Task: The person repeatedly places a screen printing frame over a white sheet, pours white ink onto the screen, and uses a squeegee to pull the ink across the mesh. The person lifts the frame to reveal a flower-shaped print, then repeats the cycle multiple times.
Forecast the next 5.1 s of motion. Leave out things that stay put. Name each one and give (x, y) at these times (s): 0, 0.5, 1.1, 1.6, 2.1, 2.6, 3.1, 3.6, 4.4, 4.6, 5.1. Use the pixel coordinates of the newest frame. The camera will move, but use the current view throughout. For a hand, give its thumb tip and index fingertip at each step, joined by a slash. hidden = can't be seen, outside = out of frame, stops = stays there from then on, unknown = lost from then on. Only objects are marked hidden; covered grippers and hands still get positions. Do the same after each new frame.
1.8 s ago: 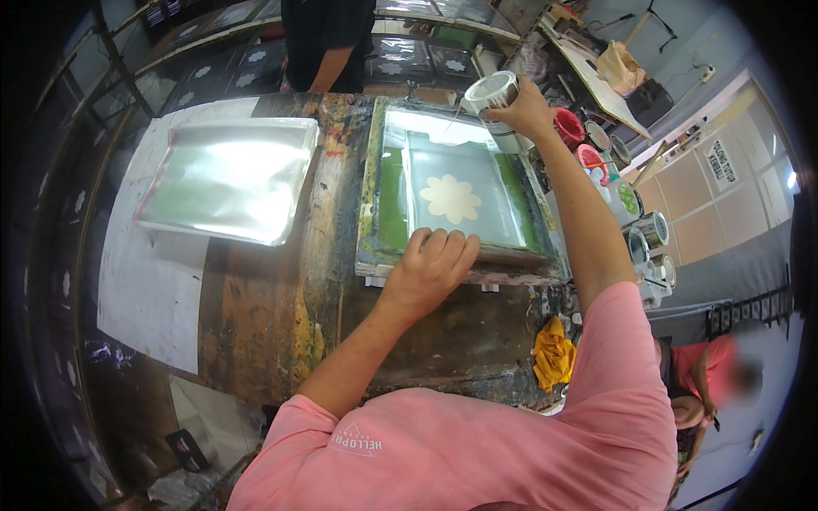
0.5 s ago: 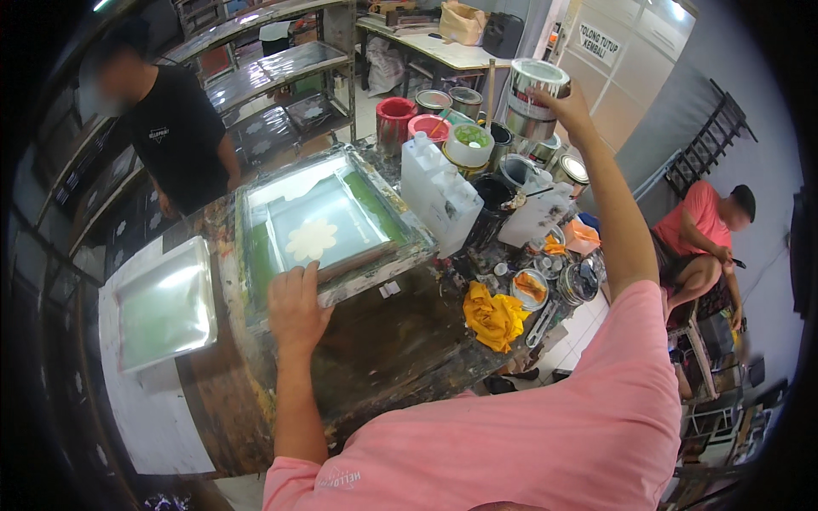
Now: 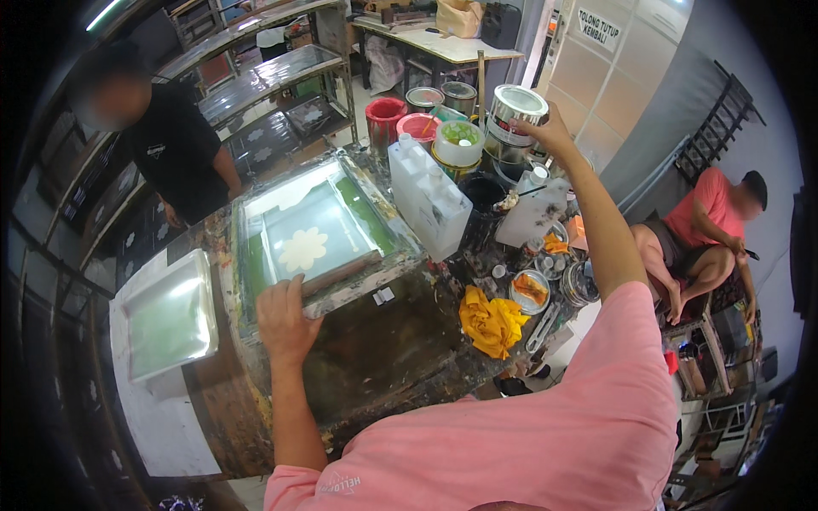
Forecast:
screen printing frame: (317, 236) (314, 237) (292, 226) (251, 209) (262, 201) (265, 195) (257, 193) (250, 203) (303, 257) (314, 256) (319, 257)
wooden squeegee: (336, 275) (337, 267) (305, 193) (253, 171) (267, 153) hidden hidden hidden (330, 281) (354, 301) (329, 252)
clear plastic sheet: (170, 316) (170, 316) (170, 316) (170, 316) (171, 322) (288, 268) (310, 270) (310, 276) hidden hidden hidden
left hand: (317, 316)/(300, 276) (318, 309)/(302, 267) (303, 244)/(250, 172) (194, 347)/(179, 333) (173, 324)/(174, 318) (378, 308)/(340, 270) (406, 313)/(368, 266) (407, 313)/(374, 269) (304, 338)/(272, 318) (320, 349)/(272, 326) (321, 357)/(279, 337)
right hand: (511, 121)/(534, 103) (541, 91)/(557, 95) (266, 220)/(283, 203) (232, 188)/(267, 168) (233, 182)/(263, 156) (221, 183)/(263, 163) (209, 174)/(252, 153) (216, 172)/(260, 157) (319, 299)/(325, 283) (339, 321)/(341, 306) (315, 269)/(311, 254)

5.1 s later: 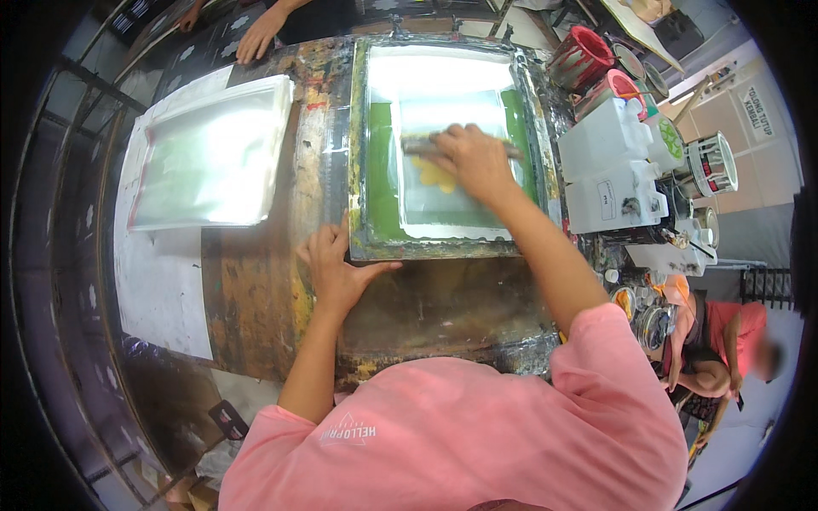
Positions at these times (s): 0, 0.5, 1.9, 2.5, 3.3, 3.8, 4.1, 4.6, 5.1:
screen printing frame: (449, 151) (453, 145) (495, 94) (501, 45) (453, 28) (479, 49) (489, 49) (481, 50) (472, 51)
wooden squeegee: (461, 149) (455, 71) (512, 45) outside outside (519, 5) hidden hidden hidden
clear plastic sheet: hidden hidden (457, 197) (451, 160) (151, 125) (151, 125) hidden hidden hidden
clear plastic sheet: hidden hidden hidden hidden (203, 167) (217, 164) (416, 161) (436, 166) (437, 166)
left hand: (393, 267)/(352, 223) (399, 261)/(344, 206) (395, 241)/(339, 202) (328, 157)/(298, 128) (239, 200)/(225, 179) (256, 165)/(254, 164) (463, 228)/(439, 184) (511, 268)/(493, 193) (511, 271)/(497, 197)
right hand: (434, 160)/(437, 140) (428, 79)/(441, 66) (464, 36)/(510, 44) outside/(515, 1) outside (474, 3)/(512, 4) outside/(507, 3) outside outside/(511, 4)

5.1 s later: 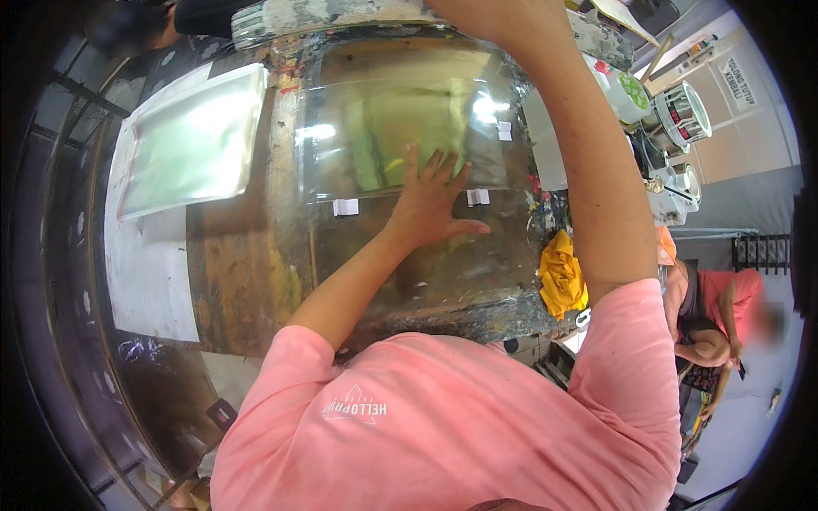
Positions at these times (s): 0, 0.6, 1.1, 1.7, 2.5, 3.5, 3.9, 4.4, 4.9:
screen printing frame: (409, 13) (406, 92) (415, 121) (415, 116) (422, 106) (413, 28) (403, 18) (392, 27) (394, 21)
wooden squeegee: hidden (434, 81) (432, 190) (408, 64) (435, 163) outside outside outside outside
clear plastic sheet: (403, 135) (385, 170) hidden hidden hidden (406, 139) (355, 121) (235, 89) (235, 89)
left hand: (485, 232)/(465, 162) (349, 144)/(311, 106) (369, 231)/(323, 192) (370, 231)/(317, 183) (350, 192)/(302, 161) (380, 207)/(325, 178) (266, 148)/(241, 130) (201, 165)/(171, 151) (212, 153)/(215, 151)
right hand: outside (401, 95)/(436, 65) (410, 209)/(419, 189) (386, 71)/(398, 64) (413, 163)/(432, 145) outside outside outside outside

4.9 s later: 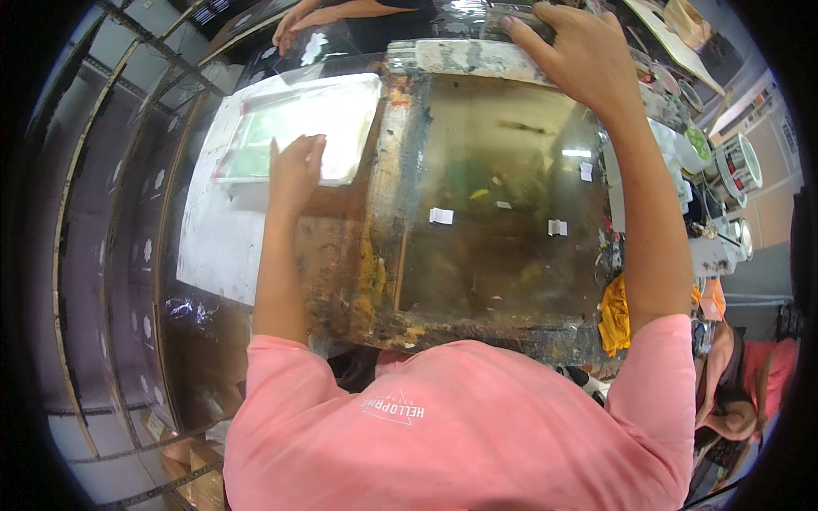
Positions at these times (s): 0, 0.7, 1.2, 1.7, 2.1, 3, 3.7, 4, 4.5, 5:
screen printing frame: (509, 61) (536, 66) (526, 66) (520, 131) (511, 151) (513, 150) (531, 114) (536, 86) (540, 56) (507, 60)
wooden squeegee: (539, 28) hidden hidden (531, 143) (519, 217) (515, 119) (542, 91) (540, 51) (534, 26) (537, 26)
clear plastic sheet: (303, 132) (499, 166) (501, 166) (492, 198) (492, 198) (492, 198) (492, 198) (500, 161) (510, 144) (342, 98)
left hand: (327, 142)/(327, 142) (556, 259)/(546, 190) (555, 258)/(547, 193) (462, 174)/(426, 139) (458, 242)/(420, 196) (459, 240)/(415, 188) (453, 157)/(400, 115) (458, 229)/(416, 187) (443, 144)/(418, 119) (273, 132)/(257, 119)
right hand: (513, 27)/(551, 35) (512, 15)/(549, 29) (508, 13)/(549, 29) (509, 146)/(529, 125) (500, 230)/(509, 212) (493, 125)/(506, 117) (513, 93)/(537, 83) (510, 41)/(539, 48) (512, 13)/(540, 22) (513, 33)/(539, 22)

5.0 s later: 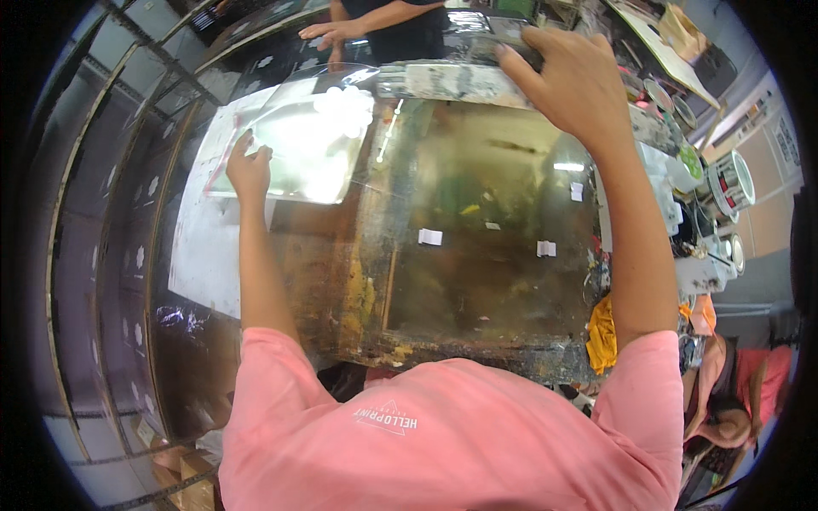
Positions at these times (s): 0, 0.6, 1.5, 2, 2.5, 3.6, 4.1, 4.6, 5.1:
screen printing frame: (498, 83) (500, 83) (526, 90) (520, 84) (510, 86) (501, 170) stops
wooden squeegee: (530, 49) (534, 48) hidden hidden hidden (508, 239) (509, 134) (504, 136) (514, 213)
clear plastic sheet: (335, 115) (312, 77) hidden hidden hidden hidden hidden hidden hidden
clear plastic sheet: hidden (293, 147) (476, 172) (488, 183) (488, 181) hidden hidden hidden hidden
left hand: (266, 146)/(250, 133) (321, 189)/(307, 172) (524, 263)/(505, 204) (555, 287)/(544, 219) (554, 286)/(544, 222) (447, 259)/(409, 210) (447, 265)/(410, 208) (441, 262)/(399, 210) (444, 235)/(399, 196)
right hand: (505, 56)/(533, 43) (507, 56)/(534, 44) (504, 50)/(532, 51) (501, 30)/(537, 50) (497, 42)/(529, 50) (487, 246)/(501, 234) (483, 137)/(497, 131) (479, 140)/(493, 133) (493, 217)/(508, 204)

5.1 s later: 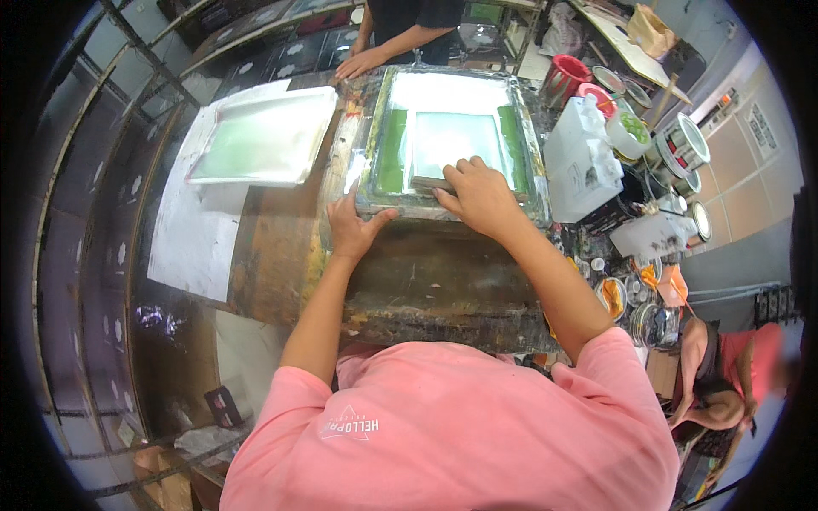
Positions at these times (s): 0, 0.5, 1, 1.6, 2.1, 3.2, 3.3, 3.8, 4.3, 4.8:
screen printing frame: (449, 143) (470, 97) (448, 66) (434, 50) (424, 52) (458, 59) (437, 61) (448, 58) (441, 66) (442, 131)
wooden squeegee: (460, 185) (475, 71) (471, 35) (464, 23) (461, 27) hidden hidden hidden hidden (456, 145)
clear plastic sheet: hidden (441, 164) (439, 160) (359, 124) (304, 92) hidden hidden hidden hidden hidden
clear plastic sheet: hidden hidden hidden hidden (263, 144) (409, 161) (409, 159) (442, 165) (438, 167) (426, 200)
left hand: (397, 211)/(357, 178) (395, 190)/(353, 154) (412, 200)/(380, 170) (280, 130)/(266, 115) (273, 156)/(257, 136) (458, 235)/(442, 187) (465, 247)/(451, 189) (502, 254)/(488, 196) (504, 254)/(490, 199) (401, 183)/(378, 158)
right hand: (440, 189)/(454, 178) (439, 73)/(462, 67) (438, 42)/(468, 36) (436, 28)/(471, 27) (440, 27)/(474, 23) (439, 22)/(480, 33) (428, 23)/(468, 34) (430, 11)/(469, 22) (431, 11)/(474, 24) (441, 153)/(457, 130)

